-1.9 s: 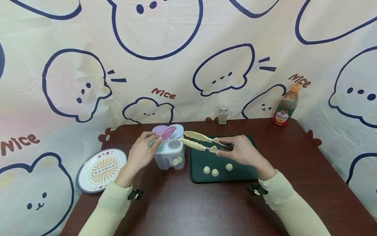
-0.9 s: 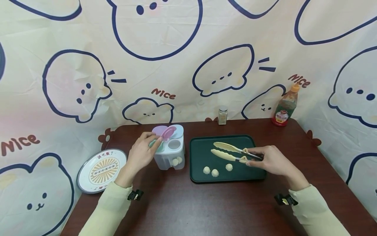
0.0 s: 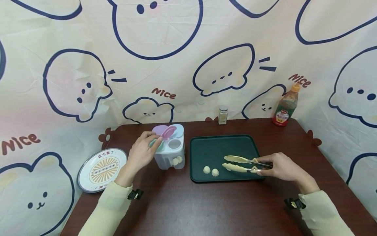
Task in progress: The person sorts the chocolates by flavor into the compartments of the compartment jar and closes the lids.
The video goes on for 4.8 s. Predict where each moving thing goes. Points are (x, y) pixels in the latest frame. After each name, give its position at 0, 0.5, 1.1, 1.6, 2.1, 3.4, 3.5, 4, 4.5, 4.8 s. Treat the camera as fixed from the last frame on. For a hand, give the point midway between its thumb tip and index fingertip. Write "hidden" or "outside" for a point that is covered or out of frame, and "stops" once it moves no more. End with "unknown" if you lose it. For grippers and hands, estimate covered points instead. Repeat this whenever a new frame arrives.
cream-tipped metal tongs: (251, 165) (252, 167) (251, 164) (246, 157) (236, 151) (200, 146) (200, 146) (200, 146) (215, 149) (223, 155)
white chocolate ball: (229, 168) (229, 166) (228, 162) (222, 153) (212, 146) (177, 140) (176, 140) hidden hidden hidden
right hand: (252, 167) (254, 169) (253, 166) (248, 159) (237, 154) (202, 149) (201, 149) (202, 149) (217, 152) (224, 157)

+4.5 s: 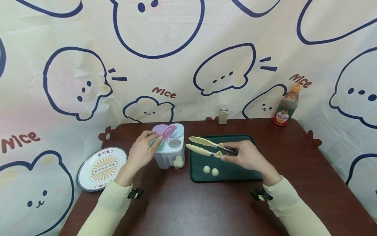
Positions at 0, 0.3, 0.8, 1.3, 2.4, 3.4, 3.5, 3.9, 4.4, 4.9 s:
cream-tipped metal tongs: (216, 149) (223, 155) (228, 163) (229, 166) (228, 162) (212, 143) (209, 142) (201, 143) (201, 144) (216, 146)
white chocolate ball: (207, 169) (207, 169) (207, 169) (207, 169) (205, 162) (187, 138) (184, 137) (177, 138) hidden hidden
right hand: (217, 152) (224, 157) (229, 166) (229, 168) (229, 164) (215, 146) (212, 146) (203, 146) (204, 147) (218, 150)

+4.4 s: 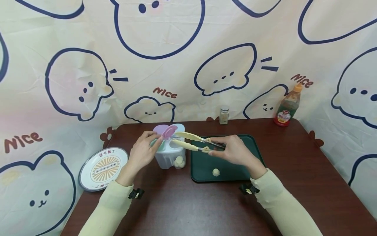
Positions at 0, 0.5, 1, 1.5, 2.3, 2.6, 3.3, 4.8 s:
cream-tipped metal tongs: (202, 144) (217, 147) (229, 158) (238, 167) (240, 172) (240, 171) (238, 166) (208, 144)
white chocolate ball: (216, 172) (216, 172) (216, 172) (216, 172) (215, 172) (215, 171) (213, 164) (182, 138)
right hand: (205, 147) (219, 150) (231, 160) (239, 168) (241, 173) (240, 173) (239, 168) (210, 147)

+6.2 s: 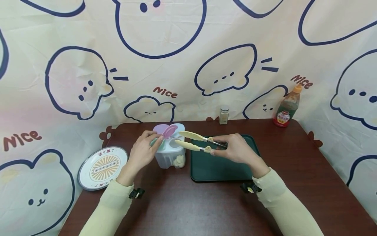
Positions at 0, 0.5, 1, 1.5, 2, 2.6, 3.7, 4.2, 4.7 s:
cream-tipped metal tongs: (205, 143) (220, 141) (238, 137) (250, 137) (263, 139) (274, 141) (279, 151) stops
right hand: (207, 146) (221, 144) (238, 141) (250, 140) (263, 141) (274, 145) (278, 152) (278, 156) (282, 150)

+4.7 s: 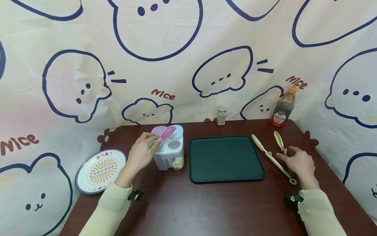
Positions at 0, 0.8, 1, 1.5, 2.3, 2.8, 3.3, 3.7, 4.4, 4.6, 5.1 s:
right hand: (279, 150) (257, 142) (253, 141) (241, 138) (217, 140) (205, 138) (194, 135) (187, 133) (176, 131) (173, 131) (171, 131)

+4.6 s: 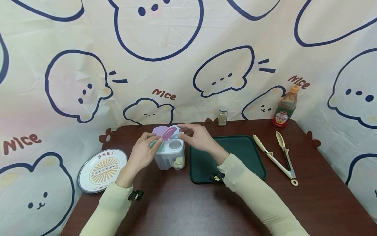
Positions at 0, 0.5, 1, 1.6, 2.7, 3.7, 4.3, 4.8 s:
pink flip lid of the compartment jar: (169, 134) (169, 133) (170, 135) (173, 139) (174, 145) stops
right hand: (174, 131) (171, 131) (173, 132) (176, 135) (175, 143) stops

